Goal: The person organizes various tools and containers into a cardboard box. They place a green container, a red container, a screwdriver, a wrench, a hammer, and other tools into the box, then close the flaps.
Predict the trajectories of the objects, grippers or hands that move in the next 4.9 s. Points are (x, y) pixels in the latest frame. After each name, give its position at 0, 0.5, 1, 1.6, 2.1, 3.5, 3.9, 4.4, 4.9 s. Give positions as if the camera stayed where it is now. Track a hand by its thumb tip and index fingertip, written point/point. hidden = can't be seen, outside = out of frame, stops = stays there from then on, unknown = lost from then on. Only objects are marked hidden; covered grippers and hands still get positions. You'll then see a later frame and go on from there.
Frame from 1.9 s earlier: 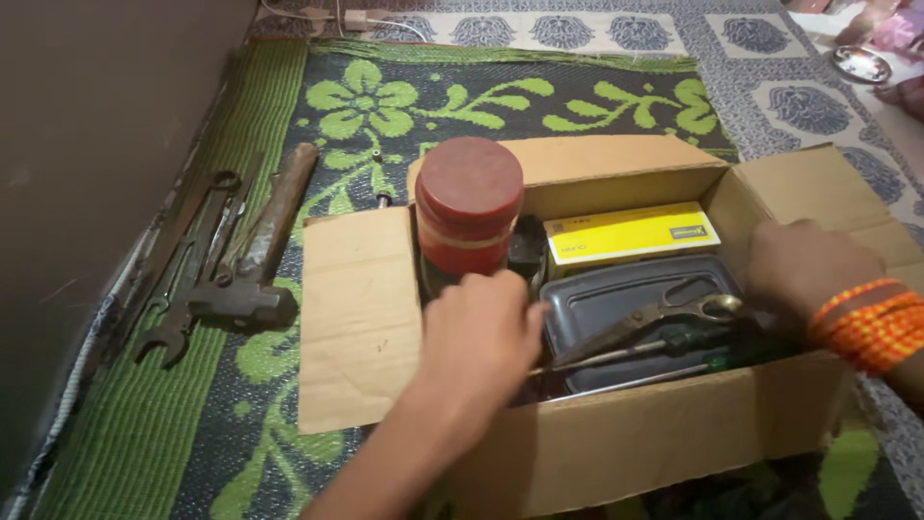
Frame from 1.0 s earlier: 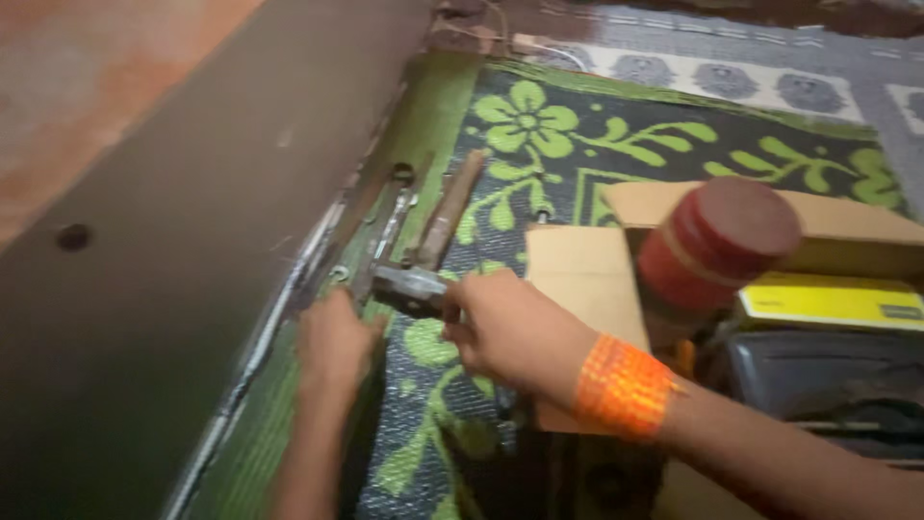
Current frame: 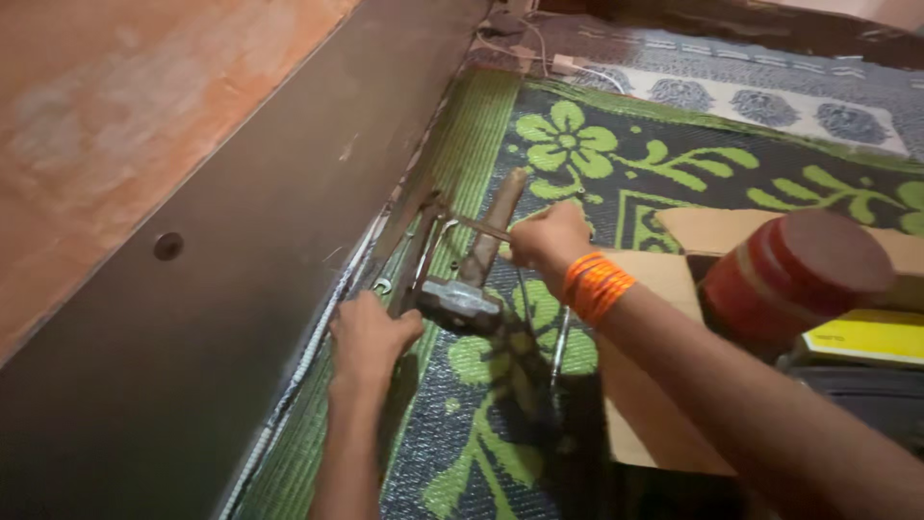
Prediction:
thin dark ring spanner: (487, 230) (640, 272) outside (904, 489) (865, 482) stops
large dark combination wrench: (416, 272) (417, 281) (436, 276) (505, 317) (505, 317) (385, 300) (512, 309) outside (904, 463)
left hand: (415, 319)/(380, 320) (417, 296)/(402, 337) (441, 310)/(415, 318) (911, 483)/(900, 464) (800, 415)/(814, 411) (384, 329)/(382, 342) (508, 394)/(477, 374) (845, 403)/(856, 401) (793, 404)/(795, 404)
right hand: (521, 249)/(527, 245) (720, 248)/(690, 232) outside outside outside (415, 299)/(367, 233) (583, 145)/(554, 99) outside outside

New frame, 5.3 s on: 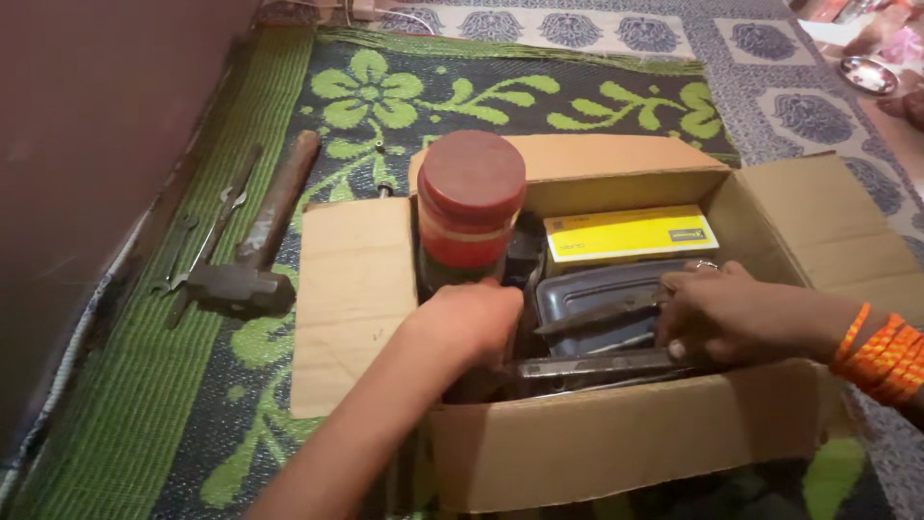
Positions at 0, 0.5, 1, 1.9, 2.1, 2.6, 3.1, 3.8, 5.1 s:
large dark combination wrench: (589, 365) (571, 356) stops
thin screwdriver with dark handle: hidden hidden hidden (185, 289) (360, 277) (606, 320) (571, 333) hidden hidden
long thick metal rod tool: (385, 191) (385, 191) (385, 191) (385, 191) (385, 191) (385, 191) (385, 191) (385, 191) (418, 111)
left hand: (493, 347)/(498, 328) (499, 326)/(497, 323) (149, 323)/(118, 319) (106, 254)/(99, 231) (203, 304)/(194, 262) (535, 318)/(541, 318) (503, 296)/(506, 290) (262, 314)/(257, 320) (175, 282)/(158, 216)
right hand: (678, 351)/(672, 342) (632, 320)/(638, 291) (197, 313)/(215, 298) (192, 313)/(231, 333) (416, 319)/(431, 312) (658, 329)/(650, 311) (613, 336)/(614, 320) (216, 291)/(221, 276) (313, 100)/(330, 99)

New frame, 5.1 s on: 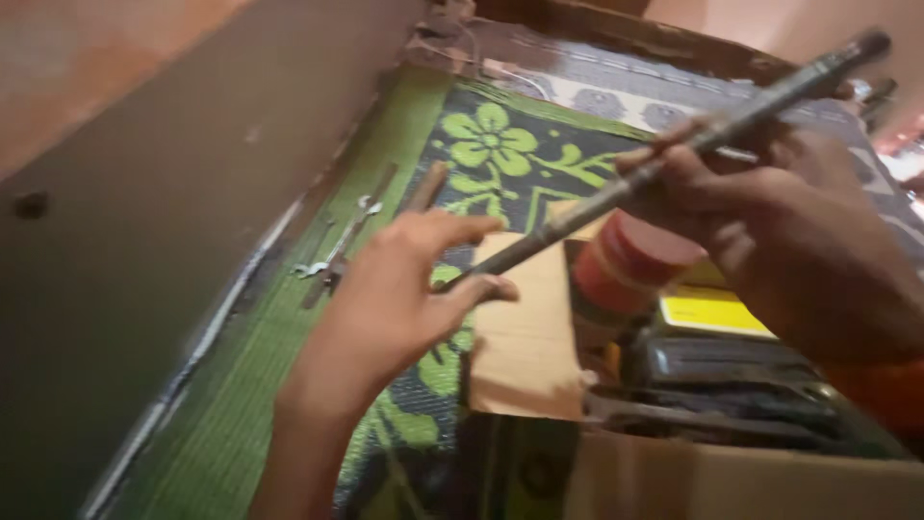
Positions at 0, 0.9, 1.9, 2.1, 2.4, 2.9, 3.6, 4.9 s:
long thick metal rod tool: (635, 181) (715, 389) hidden hidden hidden hidden hidden outside
round dark red lid: (664, 238) (664, 238) (664, 238) (664, 238) (664, 238) (664, 238) (664, 238) (659, 219)
small silver open-ended wrench: (344, 238) (344, 238) (344, 238) (344, 238) (344, 238) (336, 235) (356, 217) (356, 217)
left hand: (504, 281)/(496, 226) (618, 378)/(622, 381) (296, 301)/(293, 284) (289, 290)/(290, 283) (287, 276)/(288, 274) (265, 266)/(259, 262) (268, 235)/(250, 226) (695, 253)/(675, 191)
right hand: (664, 170)/(655, 169) (786, 387)/(751, 393) (408, 207)/(437, 211) (437, 181)/(486, 170) (466, 197)/(481, 158) (361, 199)/(363, 192) (374, 214)/(369, 212) (634, 264)/(667, 206)

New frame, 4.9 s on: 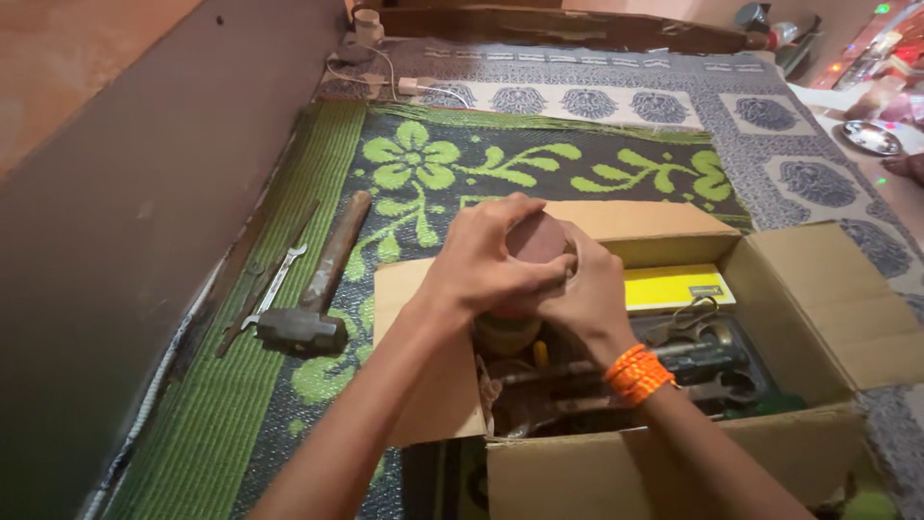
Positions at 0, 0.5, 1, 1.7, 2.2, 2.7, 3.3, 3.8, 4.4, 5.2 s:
red jar with tape: (523, 286) (525, 288) (517, 288) (517, 290) (511, 288) (522, 280) (523, 275) (523, 275) (526, 289) (574, 276)
round dark red lid: (531, 238) (527, 237) (525, 242) (521, 243) (519, 237) (511, 220) (477, 181) (526, 195) (529, 240) (523, 237)
left hand: (563, 268)/(541, 208) (562, 256)/(504, 222) (536, 277)/(486, 205) (506, 283)/(528, 214) (550, 284)/(471, 225) (555, 155)/(495, 216) (506, 149)/(456, 206) (542, 231)/(507, 176) (517, 282)/(518, 219) (527, 284)/(537, 212)
right hand: (518, 286)/(541, 222) (521, 280)/(538, 241) (491, 291)/(522, 237) (497, 298)/(525, 242) (498, 290)/(530, 226) (496, 289)/(532, 236) (677, 146)/(604, 144) (686, 173)/(621, 164) (504, 324)/(533, 236) (529, 311)/(582, 231)

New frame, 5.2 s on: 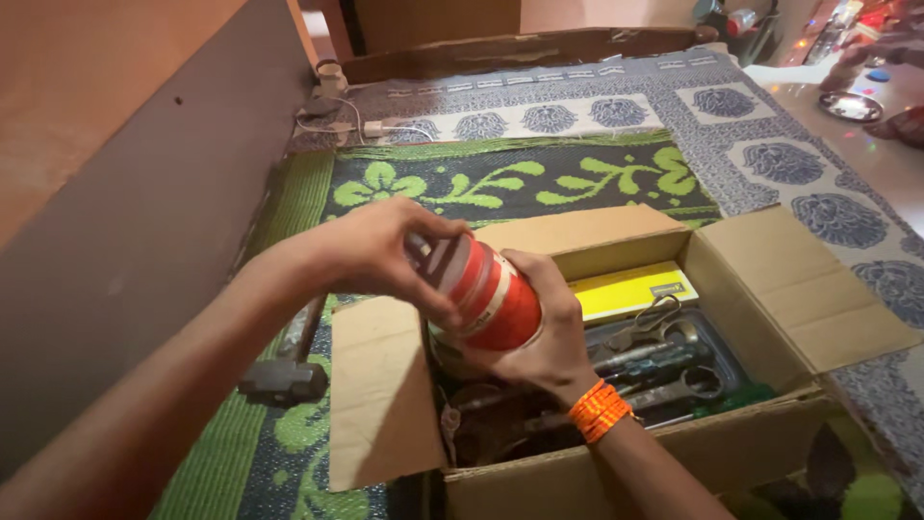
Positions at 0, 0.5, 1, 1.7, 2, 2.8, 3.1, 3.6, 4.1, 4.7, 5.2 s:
red jar with tape: (495, 302) (504, 287) (507, 289) (482, 281) (480, 279) (489, 284) (496, 290) (495, 298) (490, 301) (474, 288) (495, 315)
round dark red lid: (449, 267) (453, 256) (470, 249) (438, 248) (442, 243) (445, 239) (450, 241) (447, 245) (446, 247) (427, 244) (477, 268)
left hand: (445, 318)/(461, 240) (480, 293)/(464, 223) (512, 227)/(508, 207) (451, 220)/(455, 208) (458, 217)/(461, 202) (466, 213)/(467, 199) (481, 221)/(483, 210) (479, 229)/(479, 211) (481, 235)/(483, 218) (447, 222)/(448, 208) (512, 270)/(491, 230)
right hand: (461, 341)/(502, 254) (473, 321)/(529, 246) (465, 327)/(525, 248) (486, 312)/(493, 264) (484, 323)/(508, 251) (485, 337)/(503, 256) (550, 293)/(493, 288) (515, 309)/(478, 273) (511, 316)/(474, 294) (511, 306)/(473, 270) (467, 351)/(479, 266)

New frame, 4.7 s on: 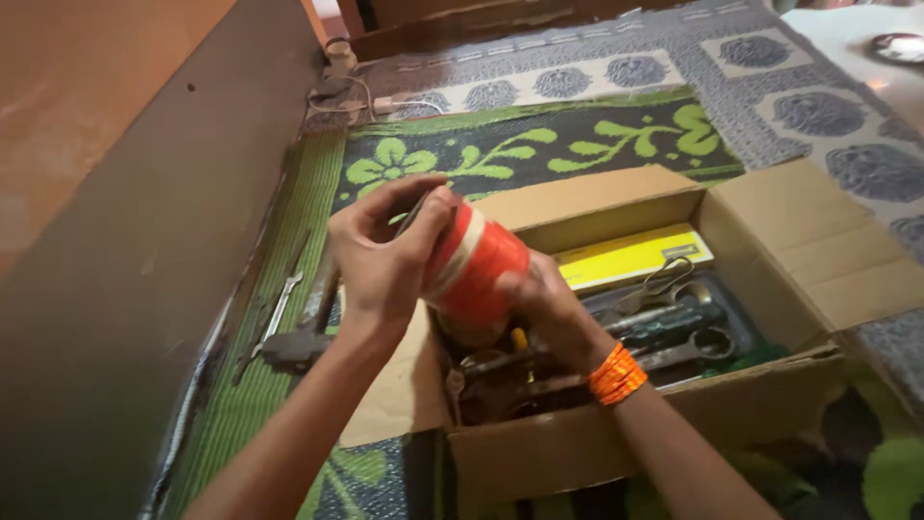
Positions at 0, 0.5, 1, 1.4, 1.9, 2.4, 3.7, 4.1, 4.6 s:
red jar with tape: (475, 266) (500, 290) (518, 287) (488, 284) (441, 275) hidden (444, 282) stops
round dark red lid: (426, 224) (479, 245) (509, 242) (476, 250) (420, 244) hidden hidden (425, 253) (425, 253)
small silver open-ended wrench: (276, 315) (276, 315) (276, 315) (276, 315) (276, 315) hidden (261, 351) (324, 313) (609, 346)
thin rusty saw blade: (270, 306) (270, 306) (270, 306) (270, 306) (270, 306) hidden (236, 297) (225, 315) (225, 315)
left hand: (443, 200)/(445, 186) (510, 246)/(489, 206) (535, 265)/(498, 203) (450, 276)/(398, 202) (144, 368)/(150, 376) (112, 378)/(123, 383) (126, 382)/(132, 391) (179, 375)/(187, 359) (438, 399)/(427, 348)
right hand: (513, 283)/(477, 249) (470, 329)/(482, 244) (473, 306)/(491, 257) (449, 325)/(471, 239) (288, 347)/(300, 289) (184, 355)/(179, 349) (221, 357)/(193, 349) (280, 339)/(261, 332) (596, 367)/(574, 352)

